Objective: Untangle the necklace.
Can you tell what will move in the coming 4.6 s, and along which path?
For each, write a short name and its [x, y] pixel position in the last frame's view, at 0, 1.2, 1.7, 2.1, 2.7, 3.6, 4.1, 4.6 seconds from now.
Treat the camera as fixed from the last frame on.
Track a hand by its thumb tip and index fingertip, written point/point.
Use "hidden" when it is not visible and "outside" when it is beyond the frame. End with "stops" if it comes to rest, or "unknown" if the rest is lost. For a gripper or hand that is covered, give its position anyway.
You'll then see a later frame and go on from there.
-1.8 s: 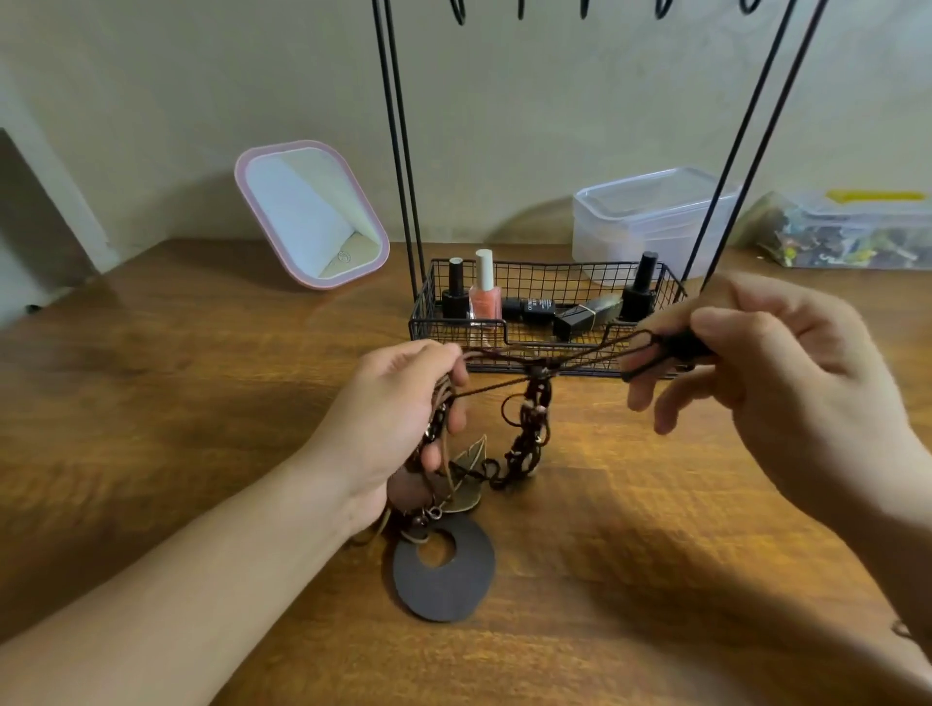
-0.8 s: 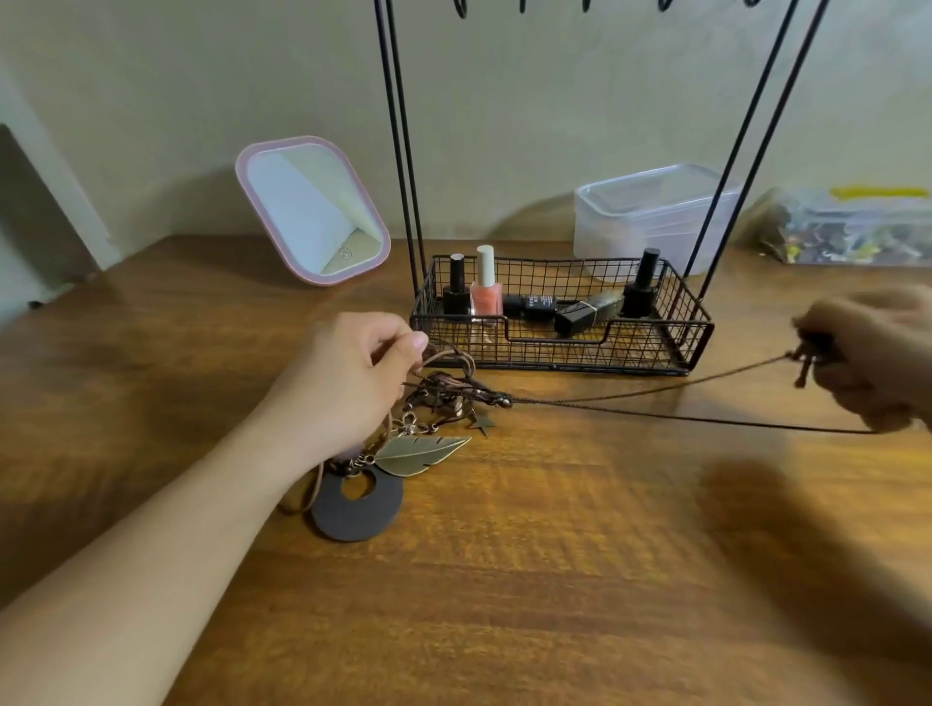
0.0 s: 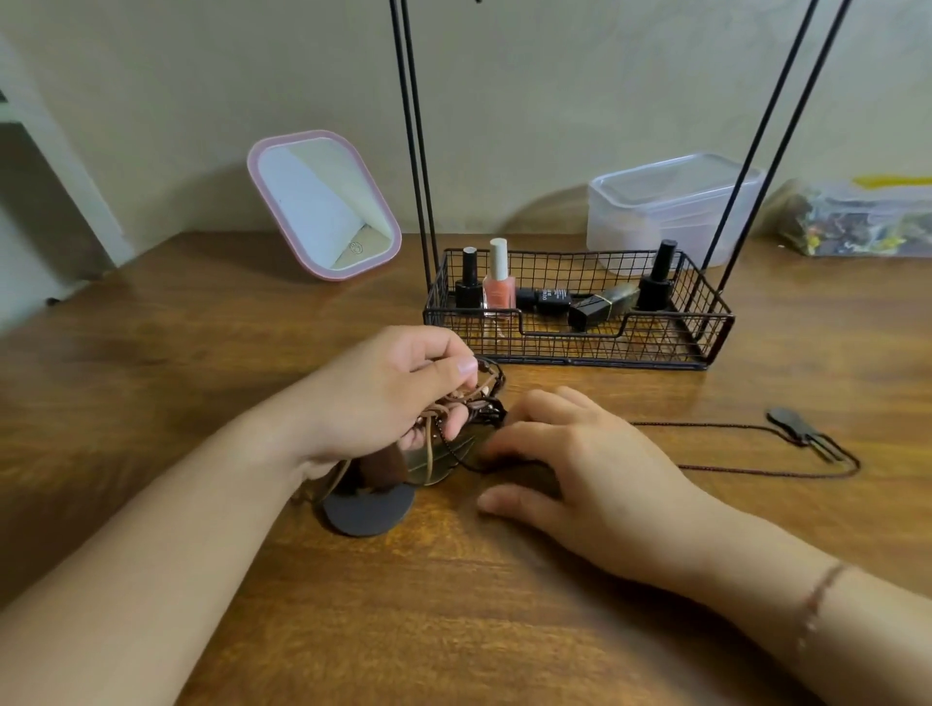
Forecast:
tangled bunch of cord necklaces with leaf and disc pendants: [408, 448] [401, 447] [398, 442] [401, 442] [440, 464] [397, 447] stops
black chain necklace with dark pendant: [743, 444] [589, 589] [602, 581] [599, 503] [607, 502] [714, 417] [598, 451] [646, 470]
left hand: [475, 359]/[474, 393] [475, 384]/[474, 406] [458, 362]/[462, 378] [435, 376]/[434, 390] [520, 406]/[531, 401] [441, 396]/[463, 374] [429, 401]/[454, 377] [430, 407]/[450, 379]
right hand: [477, 495]/[471, 460] [507, 457]/[505, 450] [530, 424]/[524, 463] [562, 413]/[541, 428] [579, 372]/[569, 418] [529, 482]/[534, 457] [577, 533]/[611, 546] [683, 386]/[666, 406]

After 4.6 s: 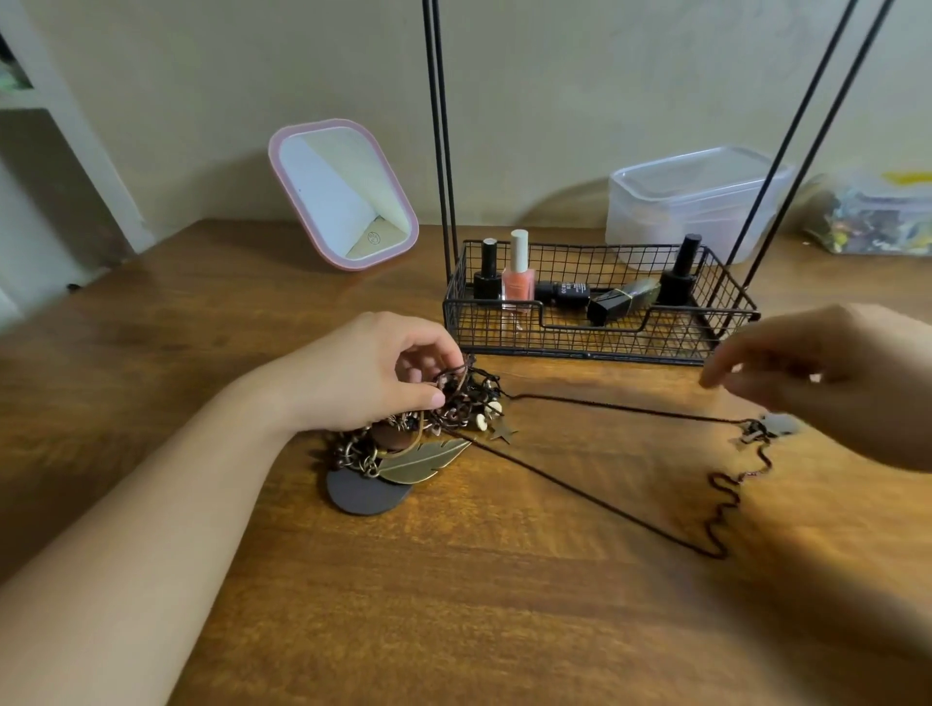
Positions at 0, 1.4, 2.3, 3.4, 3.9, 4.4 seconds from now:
tangled bunch of cord necklaces with leaf and disc pendants: [415, 434] [426, 435] [434, 470] [363, 419] stops
black chain necklace with dark pendant: [670, 466] [625, 447] [622, 418] [611, 408] [597, 411] [594, 419]
left hand: [450, 397]/[470, 370] [450, 395]/[460, 391] [527, 372]/[539, 352] [589, 390]/[588, 428] [583, 399]/[587, 429] [583, 408]/[580, 440]
right hand: [710, 382]/[693, 401] [610, 393]/[614, 396] [663, 387]/[640, 379] [602, 414]/[588, 413] [598, 413]/[565, 398] [599, 425]/[561, 422]

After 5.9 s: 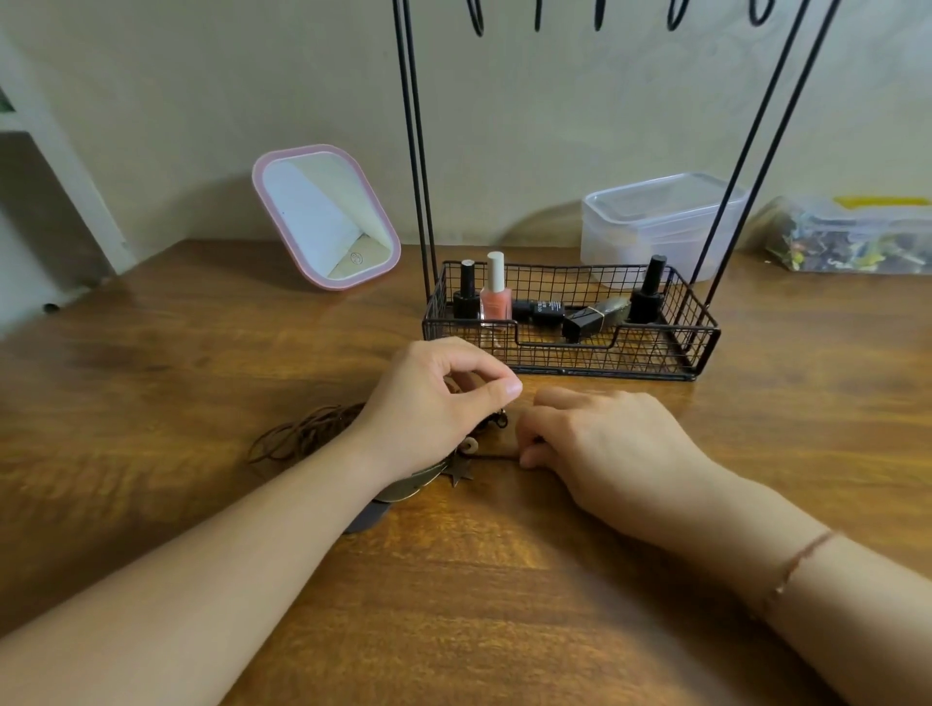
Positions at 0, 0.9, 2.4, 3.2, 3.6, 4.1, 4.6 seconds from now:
black chain necklace with dark pendant: [502, 454] [712, 382] [669, 402] [556, 528] [565, 490] [582, 468] [586, 468]
left hand: [512, 381]/[520, 385] [476, 366]/[480, 379] [440, 319]/[448, 340] [490, 362]/[496, 371] [534, 358]/[560, 392] [548, 404]/[566, 417] [543, 398]/[558, 408]
right hand: [508, 444]/[505, 440] [702, 338]/[692, 348] [684, 343]/[683, 364] [577, 573]/[602, 576] [602, 402]/[547, 382] [581, 419]/[569, 330] [578, 414]/[559, 341]

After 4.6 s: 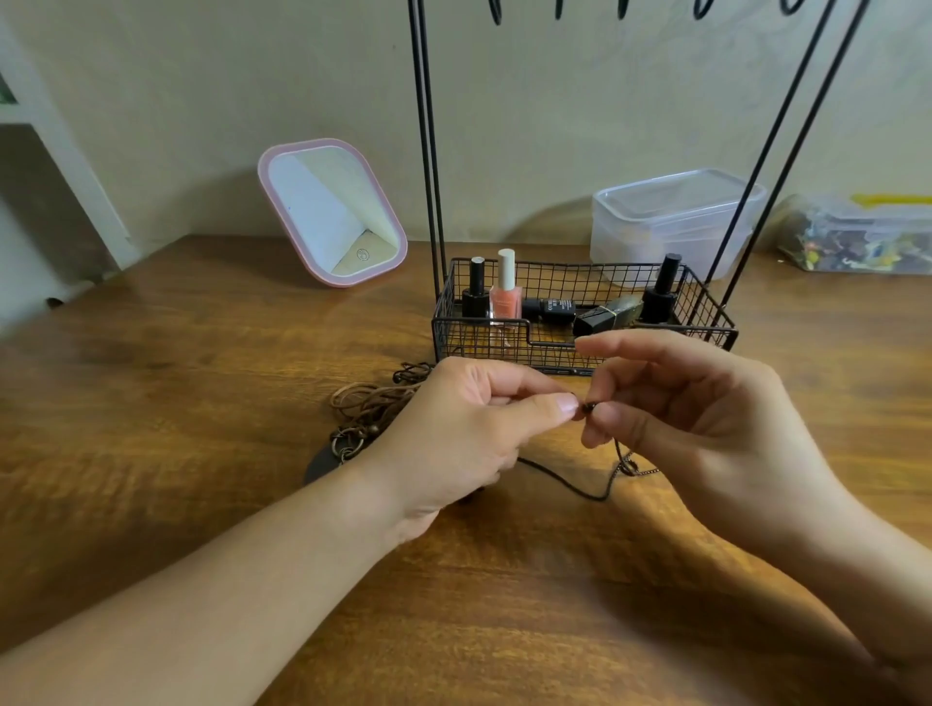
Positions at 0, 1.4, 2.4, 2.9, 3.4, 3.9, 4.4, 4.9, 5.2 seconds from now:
black chain necklace with dark pendant: [604, 473] [586, 482] [587, 481] [590, 482] [589, 483] [589, 484] [592, 484] [566, 401] [642, 355]
left hand: [559, 400]/[574, 411] [580, 410]/[576, 409] [578, 451]/[577, 452] [588, 449]/[587, 448] [588, 455]/[587, 459] [584, 451]/[582, 455] [589, 443]/[588, 447] [514, 295]/[541, 308] [442, 292]/[458, 305]
right hand: [597, 417]/[578, 342] [587, 418]/[575, 455] [607, 476]/[569, 446] [601, 458]/[575, 446] [595, 440]/[570, 437] [598, 447]/[576, 445] [594, 417]/[581, 423] [536, 486]/[512, 460] [667, 378]/[674, 405]

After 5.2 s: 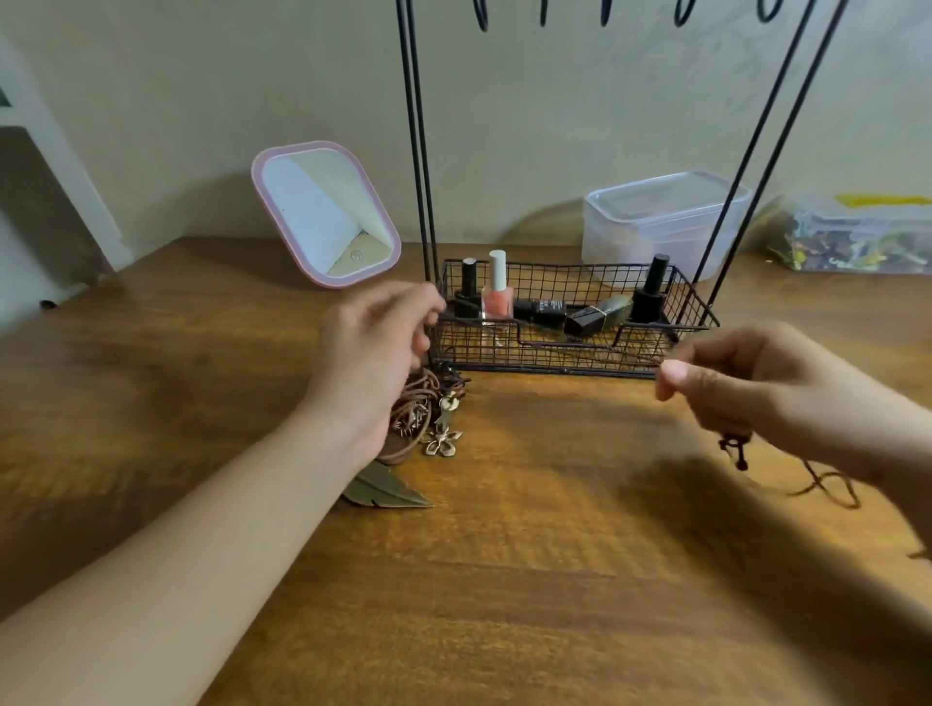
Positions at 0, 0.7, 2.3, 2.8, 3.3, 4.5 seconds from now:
tangled bunch of cord necklaces with leaf and disc pendants: [412, 432] [412, 432] [349, 461] [370, 486] [367, 461] [401, 457]
black chain necklace with dark pendant: [626, 354] [614, 390] [745, 398] stops
left hand: [432, 292]/[448, 305] [464, 358]/[461, 372] [364, 457]/[387, 441] [466, 445]/[483, 430] [452, 384]/[475, 389] [500, 363]/[508, 363]
right hand: [651, 376]/[659, 402] [734, 389]/[735, 387] [690, 430]/[699, 456] [691, 329]/[692, 356] [801, 279]/[807, 325] [586, 382]/[544, 423]

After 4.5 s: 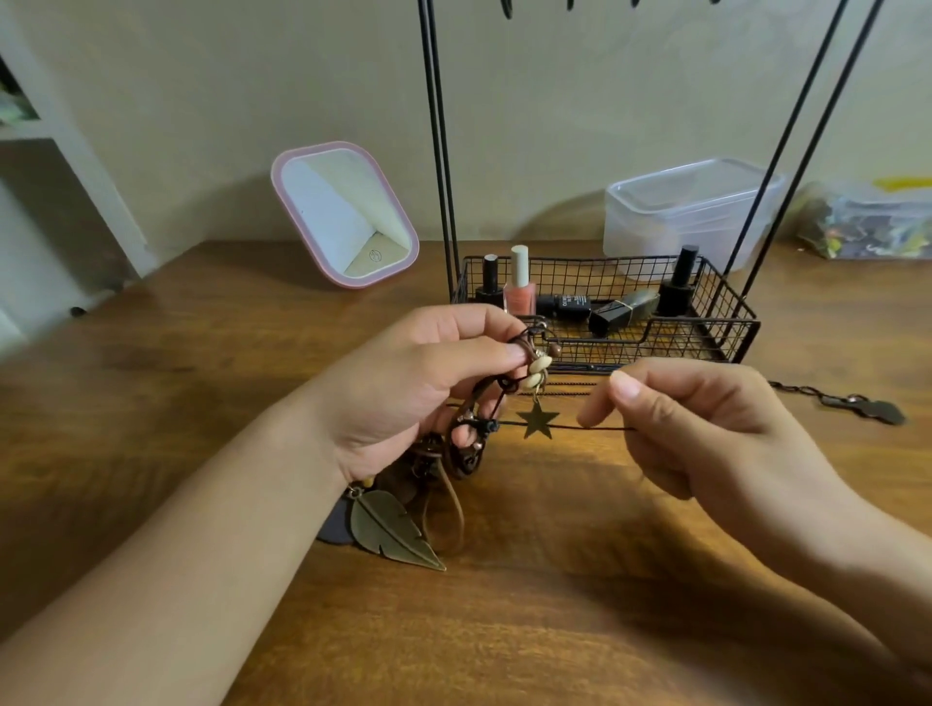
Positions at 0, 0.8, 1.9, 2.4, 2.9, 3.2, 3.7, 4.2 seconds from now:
tangled bunch of cord necklaces with leaf and disc pendants: [437, 459] [442, 464] [448, 464] [451, 461] [460, 464] [459, 458] [454, 473] [449, 472]
left hand: [531, 361]/[539, 360] [549, 344]/[552, 389] [542, 337]/[562, 358] [527, 412]/[560, 321] [537, 417]/[577, 307] [524, 391]/[566, 300] [523, 412]/[571, 327] [551, 429]/[579, 397]
right hand: [625, 378]/[579, 421] [641, 360]/[617, 423] [593, 406]/[608, 455] [597, 399]/[609, 372] [590, 441]/[593, 441] [575, 430]/[567, 389] [627, 405]/[624, 422] [620, 431]/[646, 401]

